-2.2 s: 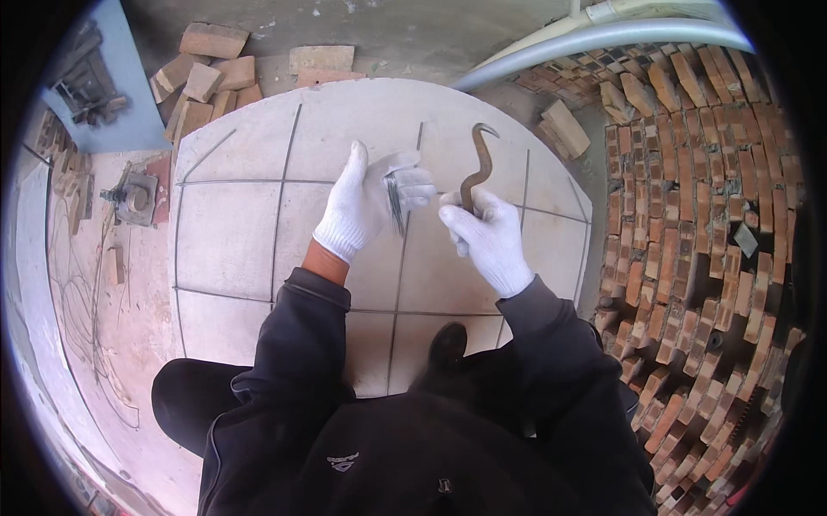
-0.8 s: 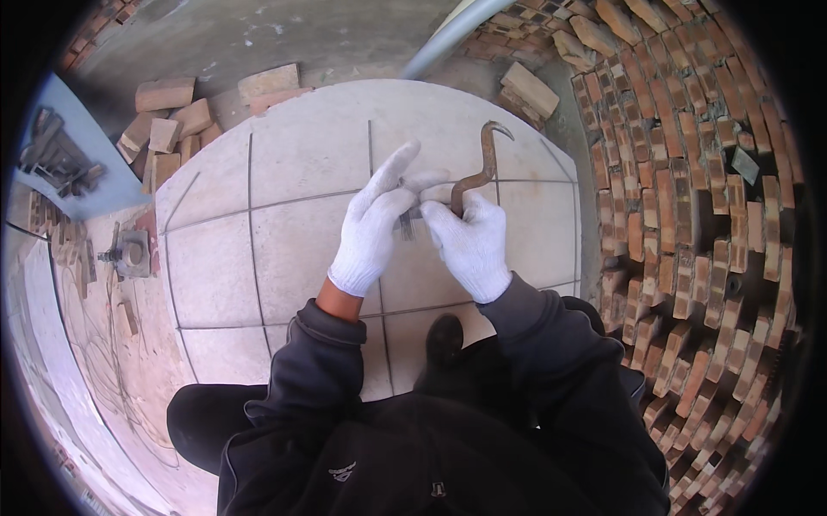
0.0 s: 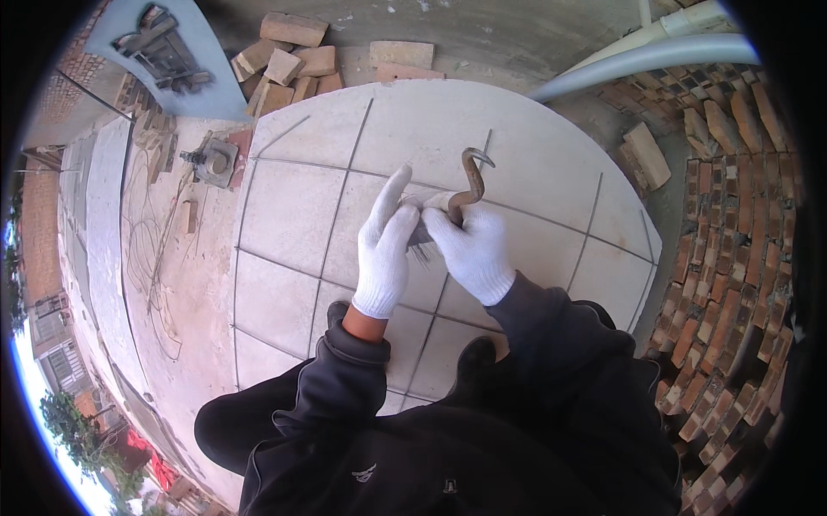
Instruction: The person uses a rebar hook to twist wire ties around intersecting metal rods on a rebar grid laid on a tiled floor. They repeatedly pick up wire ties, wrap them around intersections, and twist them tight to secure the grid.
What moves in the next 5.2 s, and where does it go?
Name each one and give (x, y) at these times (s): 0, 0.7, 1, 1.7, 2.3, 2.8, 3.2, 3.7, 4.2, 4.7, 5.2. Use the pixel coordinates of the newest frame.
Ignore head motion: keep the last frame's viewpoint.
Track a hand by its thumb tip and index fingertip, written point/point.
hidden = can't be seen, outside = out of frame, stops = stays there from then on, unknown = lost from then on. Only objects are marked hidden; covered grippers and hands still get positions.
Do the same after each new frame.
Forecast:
rusty rebar hook: (457, 201) (447, 200) (484, 178) (466, 198) (509, 181) (525, 197) (530, 194) (494, 180) (473, 173) (489, 152) (422, 162)
bundle of wire ties: (419, 237) (383, 231) (361, 236) (413, 268) (431, 276) (445, 285) (442, 285) (422, 283) (409, 285) hidden hidden
single wire tie: hidden (419, 221) (440, 207) (439, 234) (466, 225) (472, 227) (469, 221) (461, 224) (452, 224) (460, 198) (407, 210)
left hand: (408, 210)/(405, 176) (416, 226)/(411, 215) (357, 216)/(363, 208) (425, 242)/(434, 241) (448, 233)/(458, 240) (452, 237)/(463, 252) (455, 237)/(469, 248) (453, 240)/(462, 244) (440, 234)/(445, 237) (444, 204)/(447, 215) (400, 216)/(409, 231)
right hand: (429, 212)/(425, 213) (428, 222)/(428, 231) (461, 194)/(469, 216) (446, 212)/(458, 229) (479, 201)/(469, 200) (486, 225)/(471, 214) (486, 214)/(476, 212) (466, 201)/(464, 211) (447, 192)/(447, 200) (459, 162)/(459, 173) (403, 179)/(408, 182)

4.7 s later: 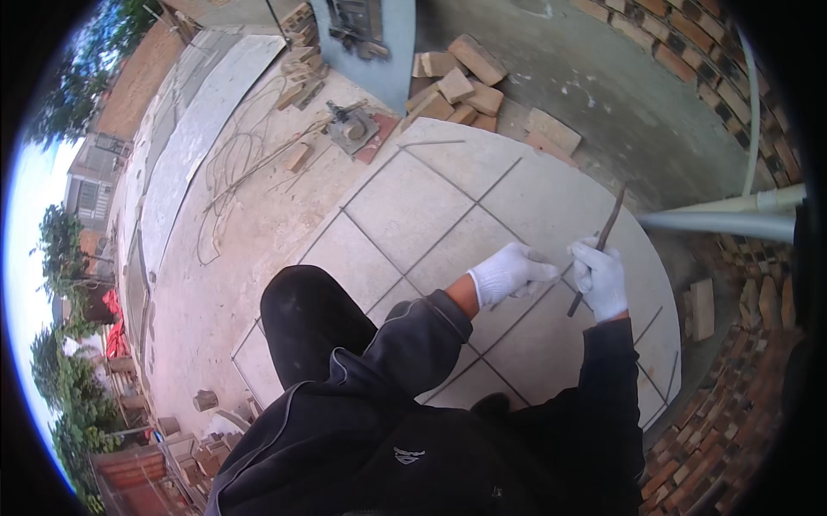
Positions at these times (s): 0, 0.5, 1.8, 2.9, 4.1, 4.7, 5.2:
rusty rebar hook: (598, 249) (544, 232) (568, 288) (510, 208) (503, 216) (511, 205) (512, 201)
single wire tie: (563, 272) (519, 261) (497, 230) (492, 219) (488, 215) (481, 211) (481, 210)
left hand: (553, 270)/(547, 280) (511, 263)/(510, 278) (494, 230)/(497, 232) (489, 224)/(493, 227) (486, 219)/(491, 221) stops
right hand: (575, 246)/(570, 253) (523, 237)/(524, 241) (553, 279)/(551, 294) (505, 212)/(517, 221) (495, 215)/(504, 229) (504, 209)/(522, 214) (518, 200)/(525, 203)

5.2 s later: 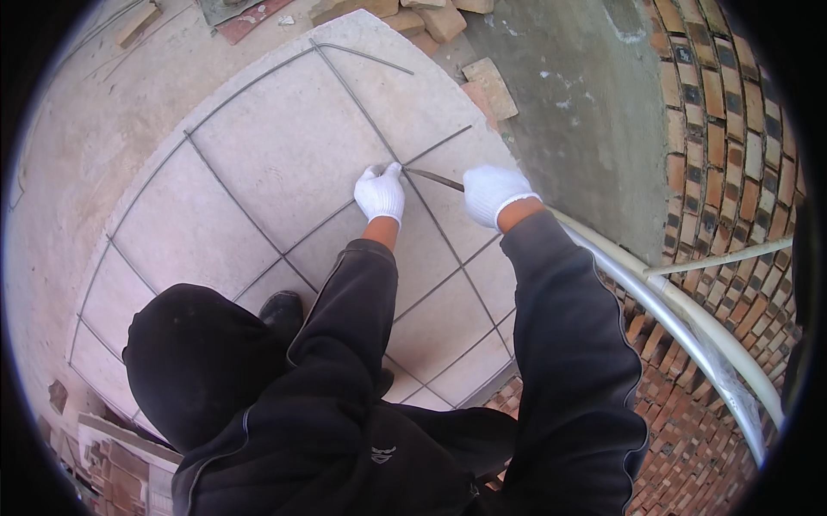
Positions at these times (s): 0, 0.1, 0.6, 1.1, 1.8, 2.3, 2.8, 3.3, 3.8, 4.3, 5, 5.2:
rusty rebar hook: (461, 188) (463, 197) (472, 182) (458, 200) (472, 200) (468, 196) (460, 202) (468, 209) (544, 352) (535, 359) (547, 389) (548, 385)
bundle of wire ties: hidden hidden hidden hidden hidden hidden hidden hidden (511, 308) (535, 353) (533, 367) (537, 344)
left hand: (394, 165)/(389, 168) (395, 165)/(392, 166) (389, 167)/(386, 167) (394, 165)/(393, 166) (394, 166)/(395, 167) (392, 165)/(392, 166) (388, 162)/(385, 163) (398, 177)/(396, 169) (539, 265)/(543, 282) (557, 340)/(553, 328) (555, 360)/(557, 345) (545, 355)/(548, 346)
right hand: (474, 194)/(475, 196) (476, 201)/(478, 203) (478, 190)/(485, 195) (474, 220)/(476, 223) (484, 209)/(492, 209) (482, 206)/(488, 215) (473, 214)/(477, 227) (473, 221)/(462, 230) (545, 342)/(539, 334) (534, 351)/(531, 344) (549, 375)/(549, 369) (545, 373)/(544, 366)

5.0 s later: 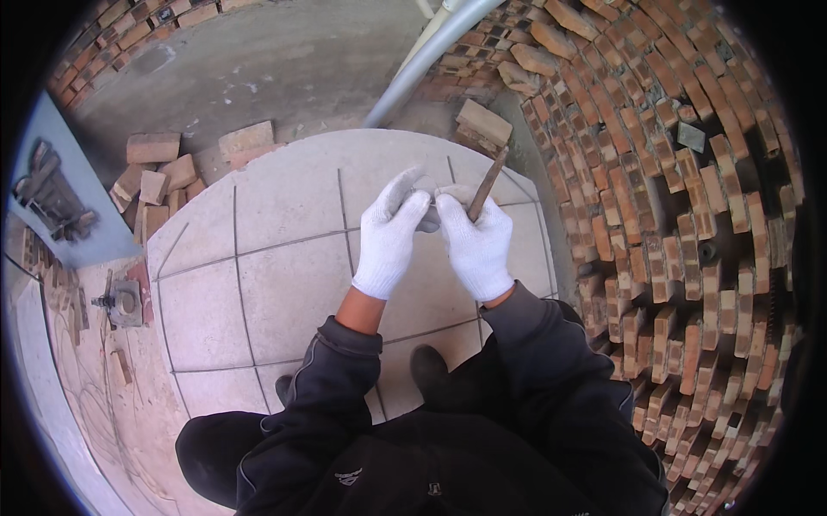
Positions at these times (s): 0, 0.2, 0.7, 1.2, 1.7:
rusty rebar hook: (474, 210) (464, 206) (461, 194) (435, 214) (438, 217)
bundle of wire ties: (424, 219) (391, 206) (334, 232) (344, 227) (372, 249)
single wire tie: (433, 197) (414, 199) (424, 171) (382, 219) (403, 215)
left hand: (414, 190)/(421, 173) (412, 198)/(412, 188) (325, 192)/(322, 174) (350, 201)/(356, 185) (391, 221)/(400, 217)
right hand: (443, 202)/(441, 198) (432, 207)/(429, 204) (438, 180)/(437, 198) (406, 211)/(416, 226) (412, 193)/(420, 211)

